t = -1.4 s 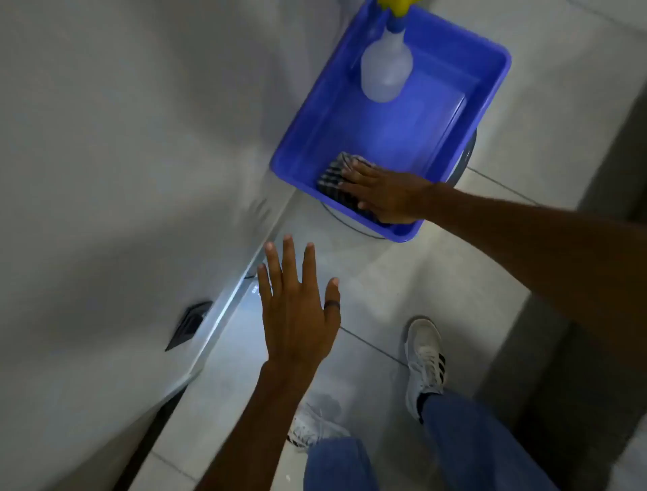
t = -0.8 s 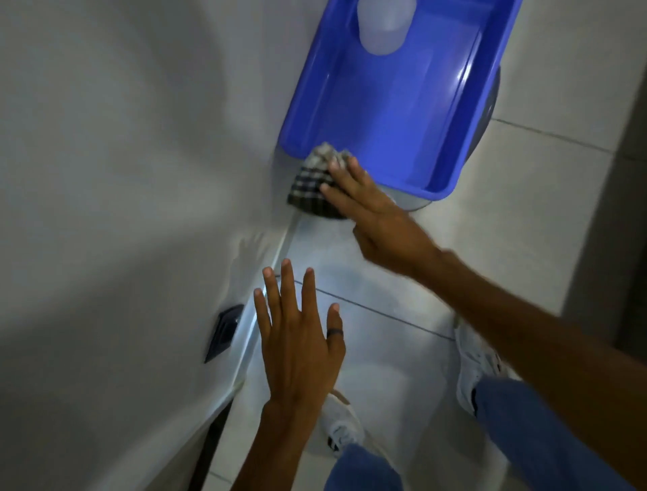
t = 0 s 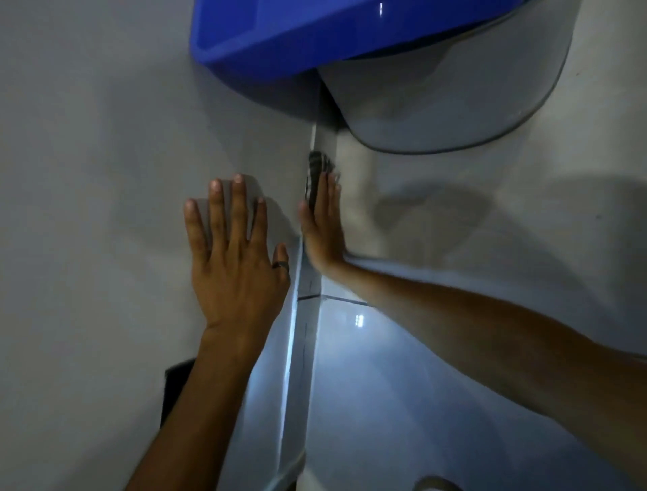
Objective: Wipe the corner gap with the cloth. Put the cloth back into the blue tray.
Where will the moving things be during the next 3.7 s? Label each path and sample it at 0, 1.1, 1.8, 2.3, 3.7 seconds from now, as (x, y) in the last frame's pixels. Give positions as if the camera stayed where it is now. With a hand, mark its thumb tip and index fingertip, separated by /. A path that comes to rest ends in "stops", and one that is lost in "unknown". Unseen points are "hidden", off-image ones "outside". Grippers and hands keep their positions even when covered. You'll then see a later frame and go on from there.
black and white checkered cloth: (318, 174) (295, 364) (308, 256) (299, 350) (341, 453)
left hand: (282, 240)/(255, 185) (253, 328)/(229, 275) (247, 341)/(224, 286) (251, 312)/(229, 255) (288, 297)/(251, 246)
right hand: (301, 200)/(328, 177) (266, 412)/(302, 359) (286, 290)/(315, 258) (276, 392)/(302, 344) (338, 453)/(331, 413)

